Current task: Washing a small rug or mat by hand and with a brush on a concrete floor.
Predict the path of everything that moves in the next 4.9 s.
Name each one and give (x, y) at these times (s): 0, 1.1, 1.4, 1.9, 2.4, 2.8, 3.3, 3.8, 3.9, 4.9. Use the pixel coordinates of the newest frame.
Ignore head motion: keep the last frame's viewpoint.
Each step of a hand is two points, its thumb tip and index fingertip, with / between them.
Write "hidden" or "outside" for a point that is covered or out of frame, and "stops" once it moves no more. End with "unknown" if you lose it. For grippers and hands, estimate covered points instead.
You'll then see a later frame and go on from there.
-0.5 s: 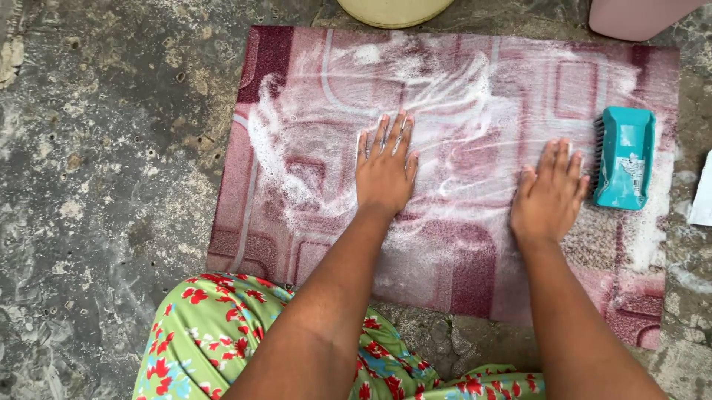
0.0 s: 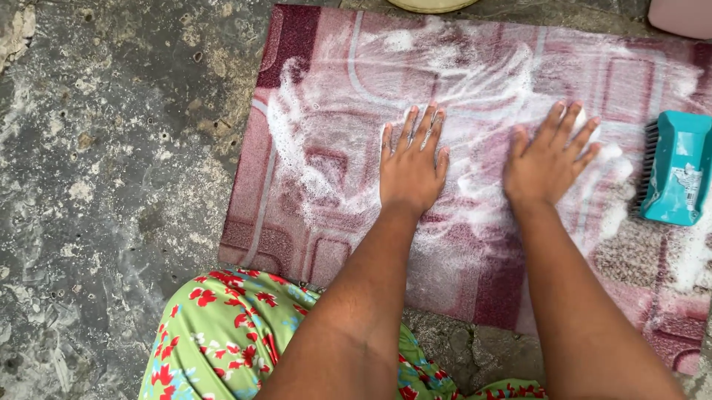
teal scrub brush: (678, 168) (678, 168) (678, 168) (678, 168) (678, 168) (678, 168) (685, 154) (553, 189) (530, 186) (637, 107)
left hand: (446, 151)/(443, 113) (466, 85)/(455, 42) (461, 83)/(454, 45) (446, 100)/(449, 63) (392, 173)/(380, 139) (510, 219)/(519, 178) (609, 246)/(623, 199) (477, 149)/(474, 108) (473, 152)/(470, 112) (531, 131)/(529, 93)
right hand: (522, 125)/(562, 100) (553, 59)/(588, 39) (516, 53)/(538, 26) (479, 148)/(485, 115) (543, 210)/(563, 185) (589, 223)/(620, 196) (649, 164)/outside (536, 203)/(603, 174) (522, 203)/(570, 167) (603, 116)/(638, 92)

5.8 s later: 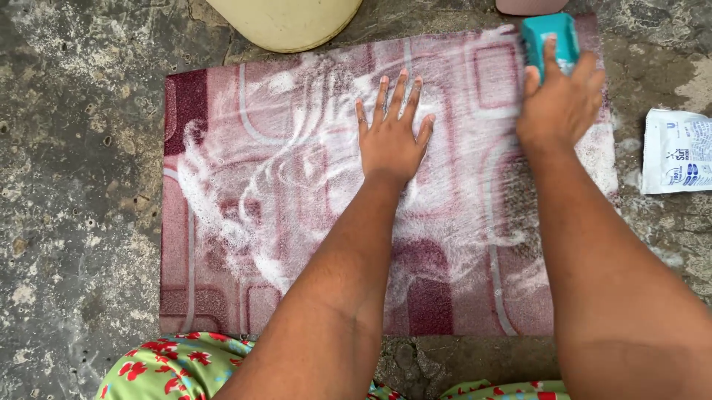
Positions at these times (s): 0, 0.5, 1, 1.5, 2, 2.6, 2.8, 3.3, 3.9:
teal scrub brush: (553, 60) (530, 57) (517, 49) (492, 125) (592, 160) (605, 183) (463, 196) (580, 230) (585, 245)
left hand: (433, 117)/(420, 80) (432, 115)/(420, 78) (434, 112)/(423, 76) (429, 127)/(414, 86) (383, 187)/(374, 149) stops
right hand: (521, 73)/(538, 42) (508, 71)/(569, 31) (490, 65)/(538, 22) (475, 138)/(530, 105) (560, 167)/(637, 159) (576, 195)/(649, 193) (440, 213)/(490, 189) (543, 239)/(613, 243) (547, 255)/(624, 265)

